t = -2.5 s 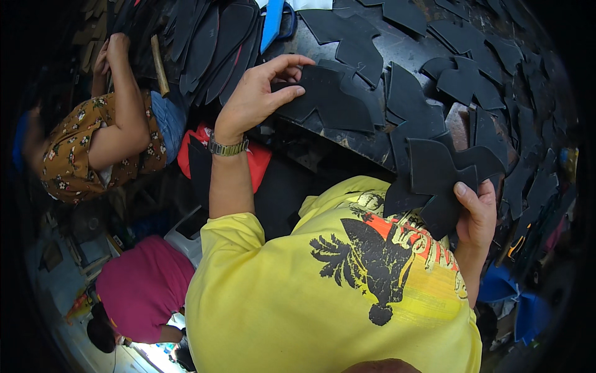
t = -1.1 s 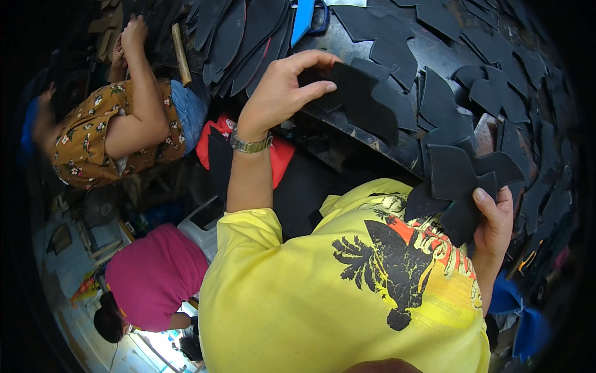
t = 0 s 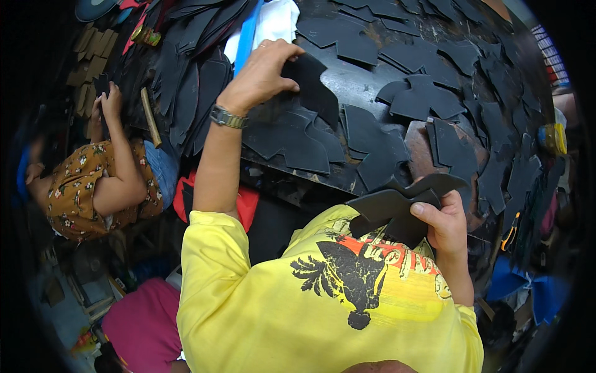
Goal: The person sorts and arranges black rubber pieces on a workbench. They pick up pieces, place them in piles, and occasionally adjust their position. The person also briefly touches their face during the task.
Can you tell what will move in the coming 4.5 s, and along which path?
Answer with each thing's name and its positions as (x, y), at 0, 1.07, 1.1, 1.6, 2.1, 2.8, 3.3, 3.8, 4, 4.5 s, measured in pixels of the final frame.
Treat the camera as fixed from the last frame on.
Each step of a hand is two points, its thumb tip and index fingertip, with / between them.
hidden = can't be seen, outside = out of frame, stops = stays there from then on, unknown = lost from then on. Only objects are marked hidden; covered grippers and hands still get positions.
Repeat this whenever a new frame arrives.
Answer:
black wing-shaped rubber piece: (312, 86) (361, 124) (362, 121) (358, 59) (401, 57) (411, 69) (327, 56) (373, 131) (405, 162) (411, 173)
black wing-shaped rubber piece: (396, 210) (386, 197) (386, 198) (407, 205) (408, 208) (431, 191) (430, 199) (428, 197) (428, 211) (425, 221)
black wing-shaped rubber piece: (428, 188) (417, 170) (416, 171) (439, 182) (446, 187) (467, 177) (467, 185) (459, 184) (453, 182) (451, 194)
left hand: (294, 82)/(300, 53) (329, 116)/(329, 104) (332, 115)/(332, 104) (328, 55)/(326, 38) (377, 48)/(377, 36) (386, 60)/(388, 48) (300, 62)/(295, 45) (331, 128)/(357, 125) (372, 150)/(391, 151) (390, 168)/(398, 165)
right hand: (412, 210)/(413, 186) (407, 198)/(402, 166) (407, 200)/(402, 168) (427, 208)/(427, 185) (430, 212)/(431, 189) (454, 197)/(455, 173) (455, 204)/(456, 182) (467, 193)/(450, 182) (469, 190)/(447, 182) (461, 195)/(445, 195)

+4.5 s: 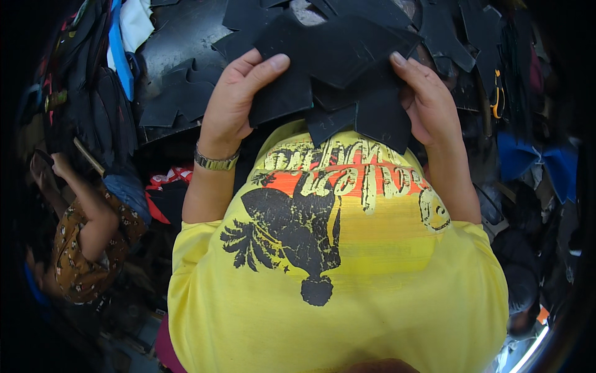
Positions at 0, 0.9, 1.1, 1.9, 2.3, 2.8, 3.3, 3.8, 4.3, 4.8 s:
black wing-shaped rubber piece: (317, 56) (290, 83) (304, 124) (160, 55) (168, 39) (163, 41) stops
black wing-shaped rubber piece: (374, 107) (276, 67) (305, 129) (110, 73) (140, 49) (155, 24) stops
black wing-shaped rubber piece: (386, 61) (446, 45) (429, 49) (414, 68) (389, 83) (389, 82) (394, 88) (389, 87) (386, 87) (376, 88)
black wing-shaped rubber piece: (246, 22) (246, 22) (246, 22) (246, 22) (246, 22) (246, 22) (246, 22) (244, 41) (250, 40) (268, 58)
left hand: (278, 61)/(291, 55) (258, 103)/(253, 83) (264, 126)/(257, 71) (161, 79)/(155, 62) (171, 43)/(166, 36) (189, 28)/(167, 7) (252, 14)/outside (250, 30)/outside (229, 12)/(232, 4) (239, 39)/(236, 24)
right hand: (399, 56)/(380, 64) (493, 53)/(479, 30) (468, 45)/(456, 31) (434, 48)/(421, 32) (405, 57)/(391, 43) (405, 59)/(390, 47) (410, 67)/(396, 50) (404, 65)/(392, 48) (401, 66)/(387, 53) (390, 67)/(376, 55)

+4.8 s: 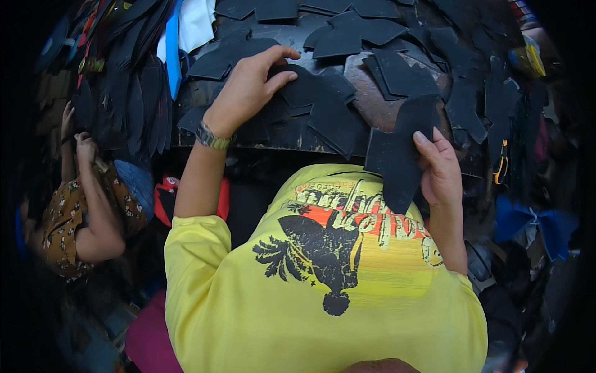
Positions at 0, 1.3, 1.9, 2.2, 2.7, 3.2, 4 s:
black wing-shaped rubber piece: (402, 149) (421, 130) (402, 86) outside outside outside outside
left hand: (294, 76)/(294, 59) (354, 107)/(353, 67) (374, 73)/(377, 68) outside outside outside outside
right hand: (418, 134)/(408, 120) (446, 128)/(435, 110) (440, 105)/(427, 88) (437, 76)/(434, 50) (384, 20)/outside (379, 17)/outside (419, 109)/(420, 125)

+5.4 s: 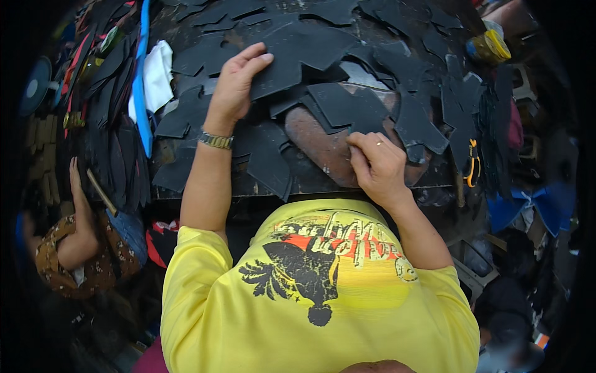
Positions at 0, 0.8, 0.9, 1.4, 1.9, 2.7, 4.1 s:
black wing-shaped rubber piece: (298, 51) (268, 33) (242, 30) (223, 31) (226, 31) (307, 66) (288, 35)
black rubber piece with teal underside: (417, 123) (417, 123) (417, 123) (417, 123) (417, 123) (445, 113) (443, 127)
left hand: (267, 57)/(266, 45) (244, 46)/(242, 36) (225, 43)/(223, 37) (208, 46)/(206, 41) (210, 44)/(208, 39) (281, 68)/(284, 50) (278, 97)/(283, 74)
right hand: (354, 149)/(351, 140) (351, 148)/(352, 141) (351, 148)/(352, 141) (353, 151)/(351, 142) (418, 139)/(432, 112) (461, 129)/(476, 105) (471, 157)/(478, 141)

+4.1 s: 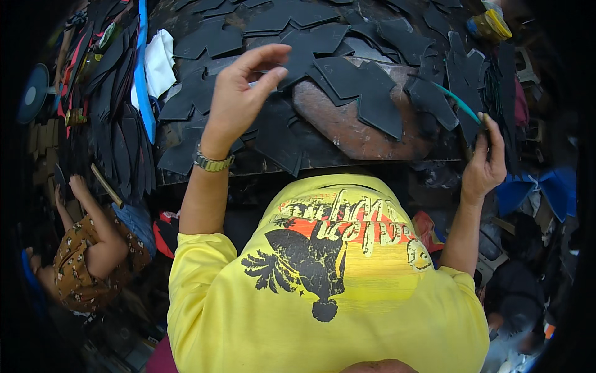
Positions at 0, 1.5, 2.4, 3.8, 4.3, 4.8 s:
black rubber piece with teal underside: (452, 98) (425, 103) (435, 98) (423, 102) (423, 100) (419, 105)
stack of black rubber pieces: (363, 90) (363, 90) (374, 96) (267, 27) (208, 10) (253, 42)
left hand: (283, 72)/(287, 50) (337, 107)/(344, 66) (337, 110)/(341, 73) (236, 32)/(242, 24) (179, 30)/(183, 25) (222, 55)/(222, 43)
right hand: (480, 131)/(487, 114) (448, 145)/(443, 120) (450, 136)/(452, 114) (434, 145)/(437, 116) (431, 139)/(437, 110) (432, 141)/(435, 114)

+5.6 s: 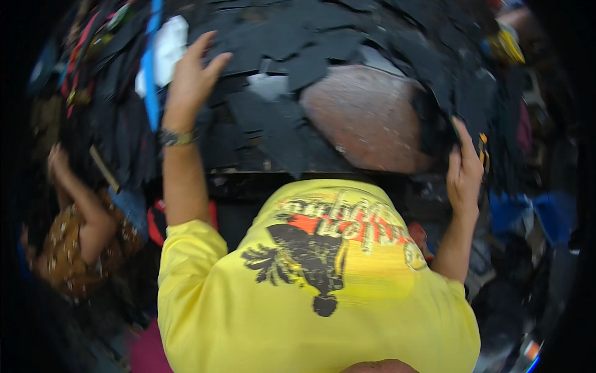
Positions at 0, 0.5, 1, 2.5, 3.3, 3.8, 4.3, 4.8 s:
black rubber piece with teal underside: (438, 121) (488, 124) (416, 154) (398, 170) (395, 149) (391, 146) (395, 146) (394, 142)
black wing-shaped rubber piece: hidden hidden (394, 158) (347, 116) stops
left hand: (228, 53)/(213, 32) (394, 112)/(401, 92) (393, 145)/(389, 137) (366, 177)/(375, 149) (369, 158)/(378, 136) (357, 138)/(369, 103) (371, 154)/(380, 135) (371, 150)/(378, 137)
right hand: (457, 149)/(456, 121) (487, 147)/(491, 138) (433, 147)/(446, 121) (409, 155)/(408, 143) (406, 127)/(411, 125) (407, 124)/(410, 123) (407, 125)/(410, 120) (404, 121)/(408, 116)

